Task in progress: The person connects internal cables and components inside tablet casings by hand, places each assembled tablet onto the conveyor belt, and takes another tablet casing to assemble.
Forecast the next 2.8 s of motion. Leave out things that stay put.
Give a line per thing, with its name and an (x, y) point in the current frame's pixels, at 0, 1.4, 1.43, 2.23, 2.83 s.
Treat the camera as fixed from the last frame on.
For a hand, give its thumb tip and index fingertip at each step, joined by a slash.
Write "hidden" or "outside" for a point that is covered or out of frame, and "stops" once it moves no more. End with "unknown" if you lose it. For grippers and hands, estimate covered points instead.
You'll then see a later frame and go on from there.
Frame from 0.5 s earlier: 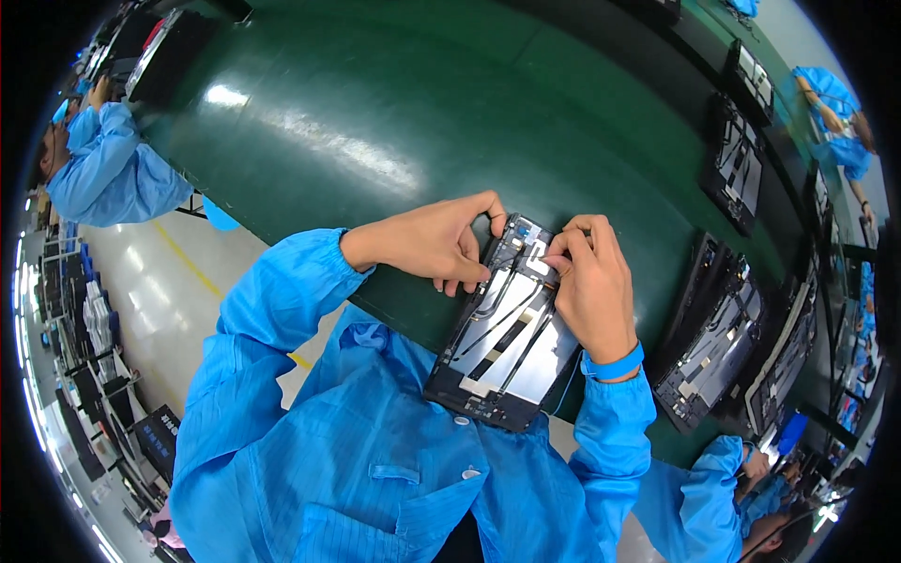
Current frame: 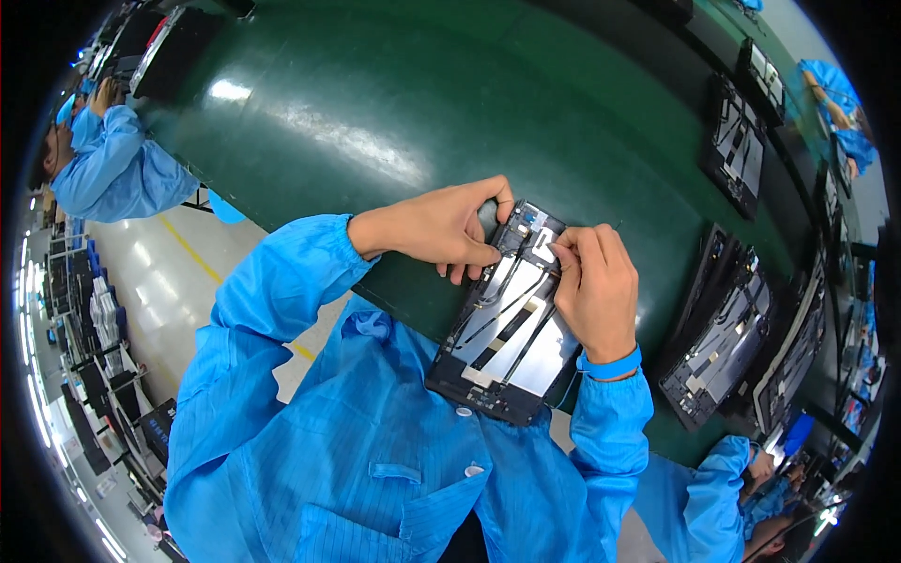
left hand: (497, 257)/(498, 221) (474, 330)/(500, 320) (472, 331)/(499, 322) (497, 311)/(510, 303) (506, 281)/(535, 254)
right hand: (561, 251)/(568, 248) (555, 256)/(562, 253) (556, 256)/(564, 252) (552, 286)/(560, 279) (562, 244)/(569, 242)

